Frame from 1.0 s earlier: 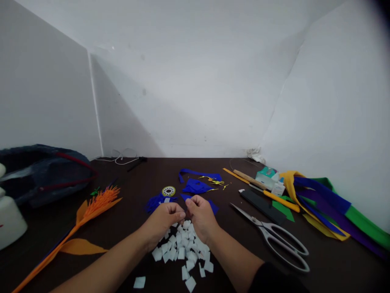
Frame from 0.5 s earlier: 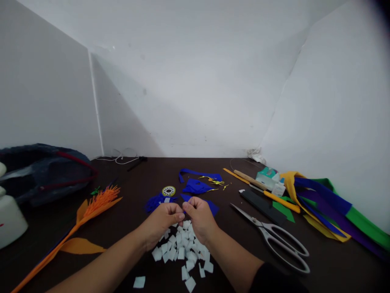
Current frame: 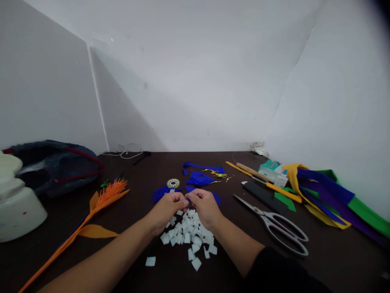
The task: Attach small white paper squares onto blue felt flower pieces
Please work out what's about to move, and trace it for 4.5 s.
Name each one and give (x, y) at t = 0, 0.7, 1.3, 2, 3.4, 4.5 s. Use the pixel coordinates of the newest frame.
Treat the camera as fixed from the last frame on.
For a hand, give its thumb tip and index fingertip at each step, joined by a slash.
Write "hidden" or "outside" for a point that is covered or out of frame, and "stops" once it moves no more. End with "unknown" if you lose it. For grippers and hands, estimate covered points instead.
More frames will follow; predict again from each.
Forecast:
right hand: (189, 196)/(188, 198) (189, 194)/(195, 203) (194, 191)/(199, 200) (190, 194)/(194, 202) (195, 198)/(192, 199) (228, 181)/(223, 175)

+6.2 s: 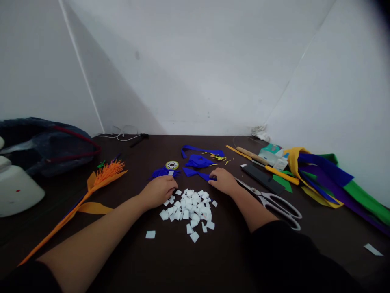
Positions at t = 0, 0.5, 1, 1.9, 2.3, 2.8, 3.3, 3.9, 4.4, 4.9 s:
blue felt triangle: (206, 177) (206, 177) (200, 170) (188, 177) (188, 175) (185, 176) (187, 173) (186, 172) (191, 177) (188, 178)
small white paper square: hidden hidden hidden hidden hidden (204, 190) (195, 180) (193, 182) hidden hidden
left hand: (174, 189)/(178, 191) (173, 188)/(177, 189) (188, 183)/(188, 177) (188, 179)/(187, 182) (185, 181)/(181, 184) (185, 180)/(179, 184) (188, 177)/(181, 182) (186, 177)/(179, 181) (190, 184)/(185, 188) (188, 183)/(180, 186)
right hand: (210, 182)/(210, 178) (215, 179)/(217, 177) (204, 171)/(204, 173) (194, 178)/(195, 168) (209, 186)/(207, 187) (207, 190)/(205, 190) (198, 182)/(198, 183) (195, 184)/(192, 181) (200, 185)/(196, 185) (190, 189)/(191, 189)

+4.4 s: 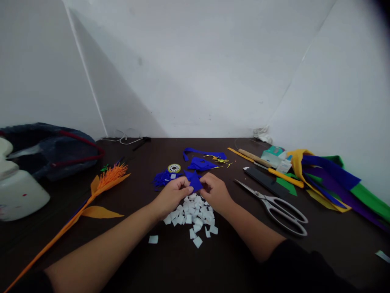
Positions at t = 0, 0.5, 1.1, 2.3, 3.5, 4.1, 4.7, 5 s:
blue felt triangle: (194, 181) (191, 181) (193, 181) (191, 180) (187, 176) stops
left hand: (193, 188)/(188, 192) (191, 186)/(183, 189) (191, 188)/(186, 192) (191, 185)/(184, 188) (186, 181)/(181, 184) stops
right hand: (202, 189)/(198, 188) (193, 193)/(194, 193) (197, 191)/(200, 193) (196, 188)/(197, 192) (199, 183)/(206, 194) (201, 184)/(199, 186) (202, 182)/(201, 187) (203, 180)/(202, 187)

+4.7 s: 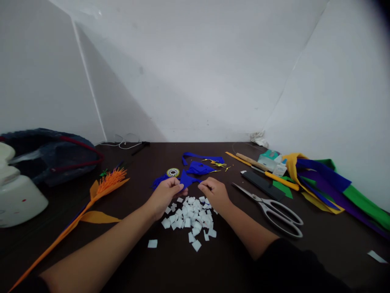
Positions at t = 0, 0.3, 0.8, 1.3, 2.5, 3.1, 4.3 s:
blue felt triangle: (186, 180) (186, 180) (186, 180) (187, 179) (188, 186) (189, 184) (185, 188)
left hand: (186, 185)/(179, 189) (185, 184)/(180, 189) (185, 185)/(180, 189) (185, 185)/(182, 189) (190, 187)/(189, 190) (189, 185)/(188, 191) (183, 185)/(180, 191)
right hand: (200, 185)/(200, 191) (201, 184)/(201, 190) (199, 186)/(196, 189) (198, 183)/(196, 180) (192, 189)/(193, 184) (197, 182)/(193, 178) (198, 221)/(196, 219)

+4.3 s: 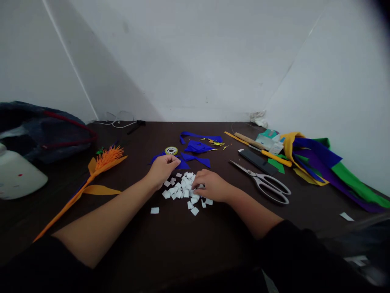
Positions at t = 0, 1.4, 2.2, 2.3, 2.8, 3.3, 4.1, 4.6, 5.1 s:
small white paper square: hidden (206, 177) (214, 179) (214, 179) (214, 177) (220, 173) hidden hidden hidden
right hand: (195, 193)/(193, 191) (207, 178)/(204, 178) (217, 178)/(212, 176) (215, 179)/(211, 177) (214, 176)/(211, 177) (219, 171)/(217, 172) (217, 177)/(216, 177) (205, 166)/(204, 167) (210, 152)/(208, 151)

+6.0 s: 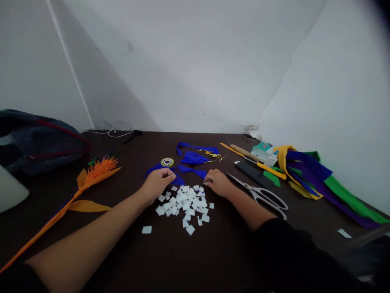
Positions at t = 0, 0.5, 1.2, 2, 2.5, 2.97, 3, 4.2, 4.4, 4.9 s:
small white paper square: hidden (211, 181) (208, 178) (203, 174) (199, 171) hidden hidden hidden hidden hidden
right hand: (206, 184)/(205, 184) (213, 181)/(212, 182) (211, 182)/(209, 182) (203, 172)/(200, 171) (199, 166)/(198, 168) (195, 170)/(195, 168) (195, 170)/(196, 169) (198, 167)/(201, 177) (194, 172)/(195, 177) (195, 170)/(194, 175)

